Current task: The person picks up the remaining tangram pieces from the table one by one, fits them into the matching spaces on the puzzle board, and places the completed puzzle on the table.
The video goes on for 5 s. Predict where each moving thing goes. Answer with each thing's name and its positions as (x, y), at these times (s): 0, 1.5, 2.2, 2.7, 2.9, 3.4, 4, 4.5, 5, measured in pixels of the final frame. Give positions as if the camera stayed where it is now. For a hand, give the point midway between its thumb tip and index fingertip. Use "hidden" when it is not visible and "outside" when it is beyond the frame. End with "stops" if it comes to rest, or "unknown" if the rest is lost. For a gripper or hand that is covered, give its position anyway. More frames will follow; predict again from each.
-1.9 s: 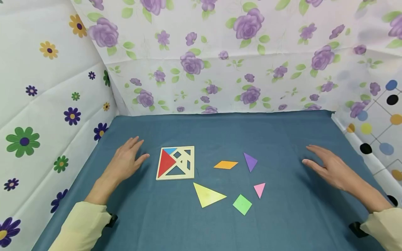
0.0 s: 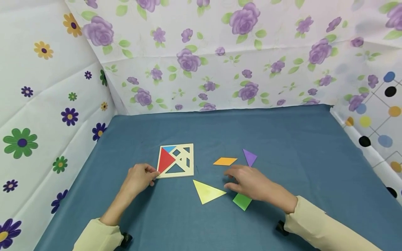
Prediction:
right hand: (222, 181) (194, 184) stops

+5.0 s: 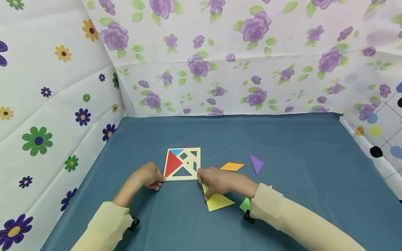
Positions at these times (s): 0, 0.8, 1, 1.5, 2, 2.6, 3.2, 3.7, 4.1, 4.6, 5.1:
large yellow triangle tangram piece: (215, 199) (216, 199) (216, 198) (214, 197) (213, 195) (212, 187) (209, 179) (204, 170) (202, 166) (198, 161) (193, 159)
right hand: (200, 190) (201, 189) (202, 188) (202, 185) (202, 182) (205, 174) (207, 166) (206, 160) (205, 156) (203, 152) (199, 151)

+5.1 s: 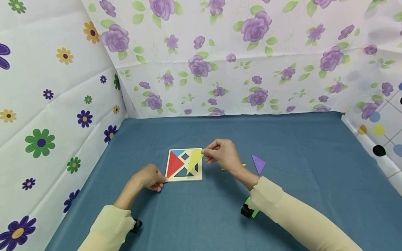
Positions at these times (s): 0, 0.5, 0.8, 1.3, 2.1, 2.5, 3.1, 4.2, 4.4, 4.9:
large yellow triangle tangram piece: (194, 159) (188, 159) (188, 163) (187, 165) (185, 168) (183, 170) stops
right hand: (201, 151) (197, 154) (196, 158) (194, 161) (192, 164) (191, 168) (191, 172) stops

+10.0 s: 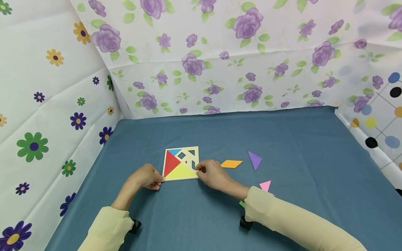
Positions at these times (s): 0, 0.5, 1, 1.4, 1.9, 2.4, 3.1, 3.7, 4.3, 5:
right hand: (194, 169) (201, 169) (211, 165) (218, 163) (223, 163) stops

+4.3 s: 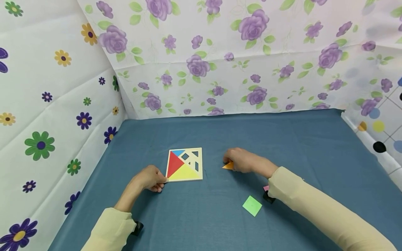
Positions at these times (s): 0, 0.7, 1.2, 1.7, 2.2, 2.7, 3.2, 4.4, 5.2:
orange parallelogram tangram piece: (230, 166) (230, 166) (233, 165) (235, 164) (239, 163) (243, 161) (246, 159) (254, 159) (247, 159)
right hand: (225, 163) (225, 165) (229, 164) (230, 164) (234, 161) (234, 155) (237, 155) (250, 153) (247, 152)

